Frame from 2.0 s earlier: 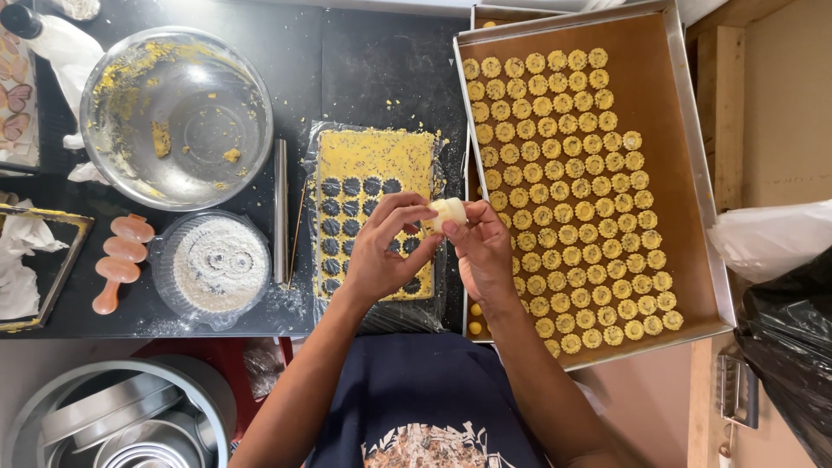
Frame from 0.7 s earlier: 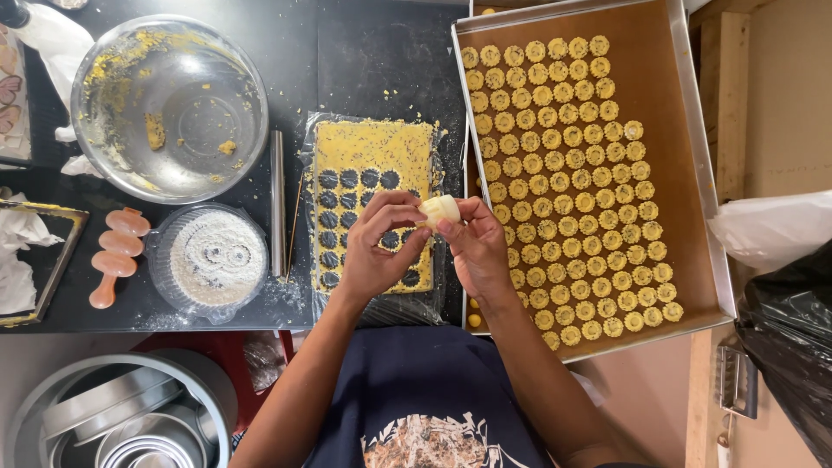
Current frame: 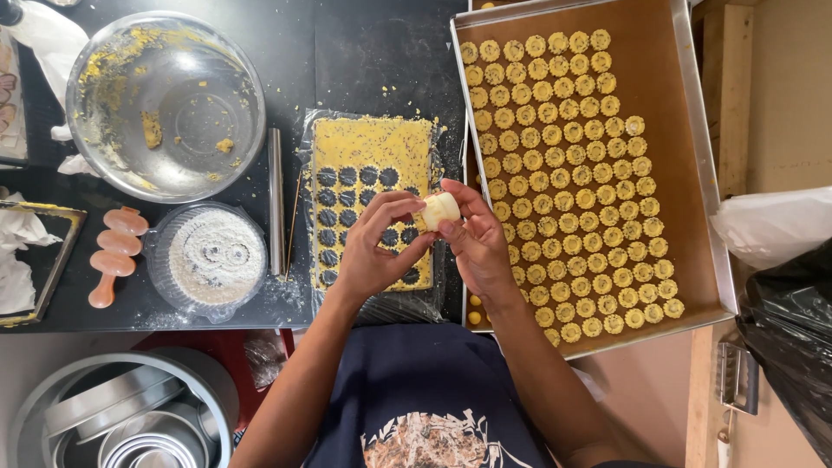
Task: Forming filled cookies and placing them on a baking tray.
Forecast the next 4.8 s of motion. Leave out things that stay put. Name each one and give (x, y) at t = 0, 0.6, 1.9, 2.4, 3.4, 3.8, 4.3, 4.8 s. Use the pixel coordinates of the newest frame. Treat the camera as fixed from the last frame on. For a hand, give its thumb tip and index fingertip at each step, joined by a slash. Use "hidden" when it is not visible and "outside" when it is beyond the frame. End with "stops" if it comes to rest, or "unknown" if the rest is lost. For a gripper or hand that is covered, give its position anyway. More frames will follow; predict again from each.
cream plunger cookie cutter: (441, 209) (438, 214) (436, 219) (435, 221) (436, 219) (448, 215) (523, 251) (588, 337)
round yellow speckled cookie: (421, 214) (419, 219) (414, 224) (413, 226) (409, 223) (392, 216) (460, 221) (588, 137)
left hand: (433, 238)/(422, 203) (427, 241)/(419, 202) (425, 247)/(413, 203) (423, 246)/(414, 212) (416, 242)/(408, 207) (379, 218)/(395, 190) (464, 219)/(470, 206) (586, 134)/(593, 131)
right hand: (444, 222)/(446, 184) (446, 215)/(440, 189) (438, 228)/(439, 196) (437, 230)/(439, 198) (442, 229)/(444, 195) (468, 215)/(454, 192) (548, 255)/(531, 230) (606, 349)/(598, 325)

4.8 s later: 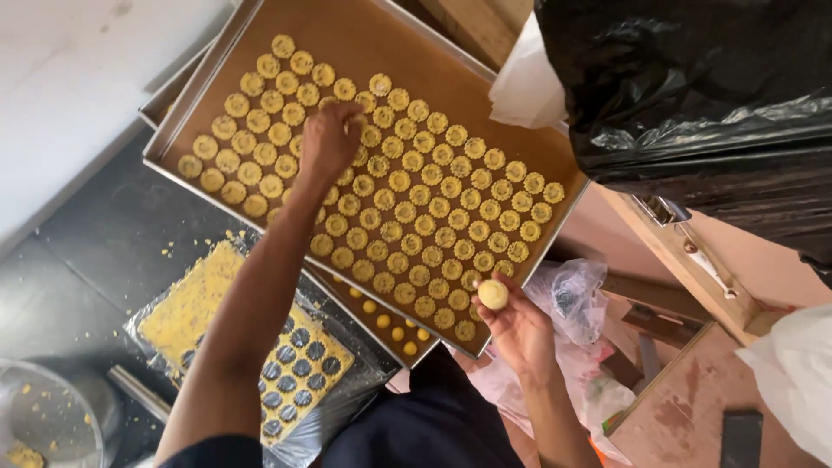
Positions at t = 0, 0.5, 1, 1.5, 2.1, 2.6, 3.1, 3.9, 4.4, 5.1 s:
cream plunger cookie cutter: (493, 294) (507, 291) (501, 283) (497, 285) (473, 270) (340, 305) (274, 313) (286, 302) (283, 308) (290, 304)
round yellow speckled cookie: (356, 122) (357, 67) (360, 75) (360, 82) (380, 97) stops
left hand: (352, 122)/(358, 112) (347, 63)/(364, 51) (350, 59)/(355, 56) (345, 68)/(363, 68) (323, 97)/(321, 65) (168, 417)/(151, 406) outside (188, 465)/(176, 456) (272, 354)/(248, 341) (278, 331)/(263, 325)
right hand: (513, 293)/(495, 275) (527, 291)/(510, 275) (523, 282)/(507, 267) (517, 284)/(501, 269) (493, 261)/(466, 251) (349, 299)/(336, 286) (276, 324)/(264, 304) (298, 305)/(275, 296) (292, 314)/(271, 294) (297, 309)/(280, 298)

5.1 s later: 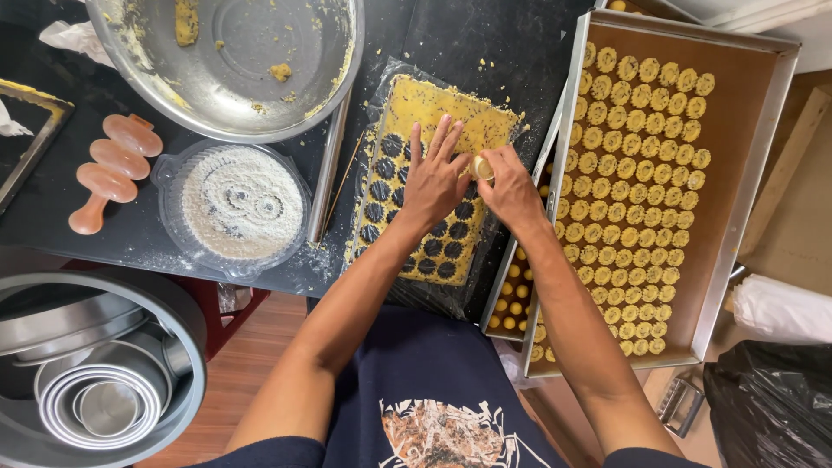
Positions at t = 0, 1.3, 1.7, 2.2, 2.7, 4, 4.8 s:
cream plunger cookie cutter: (482, 168) hidden hidden hidden (478, 160) (538, 212) (552, 221)
left hand: (469, 175)/(469, 159) (484, 160)/(469, 157) (479, 166)/(476, 154) (481, 157)/(475, 156) (455, 152)/(449, 150) (550, 246)/(545, 197) (560, 273)/(571, 199)
right hand: (481, 176)/(483, 155) (480, 173)/(482, 157) (478, 173)/(485, 148) (477, 171)/(484, 146) (476, 169)/(480, 148) (572, 214)/(540, 197) (574, 230)/(568, 216)

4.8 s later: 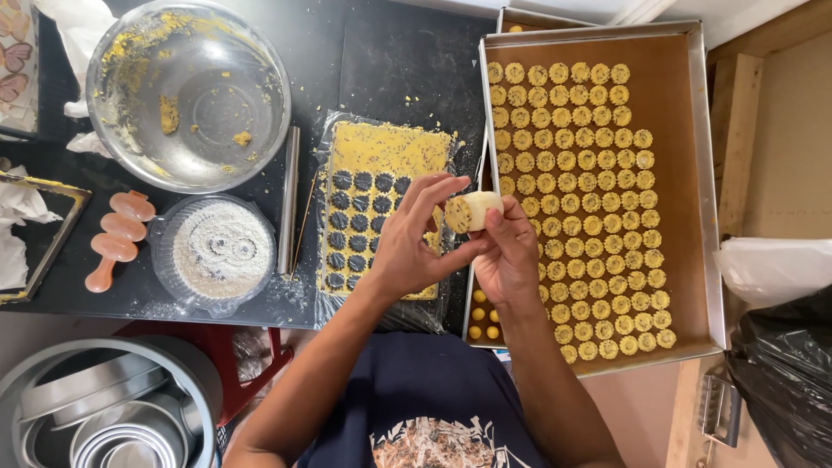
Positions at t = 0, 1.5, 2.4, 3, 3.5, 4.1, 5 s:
cream plunger cookie cutter: (480, 209) (468, 214) (462, 216) (456, 217) (455, 220) (452, 221) (447, 223)
round yellow speckled cookie: (456, 214) (443, 218) (437, 221) (433, 221) (433, 220) (430, 223) (423, 223)
left hand: (482, 246)/(464, 178) (451, 232)/(448, 203) (448, 239)/(442, 204) (445, 243)/(436, 202) (439, 242)/(433, 205) (435, 240)/(431, 208) (431, 240)/(428, 206)
right hand: (498, 212)/(494, 203) (479, 219)/(480, 205) (473, 218)/(472, 203) (461, 226)/(458, 194) (459, 224)/(454, 197) (458, 220)/(451, 207) (454, 221)/(449, 210)

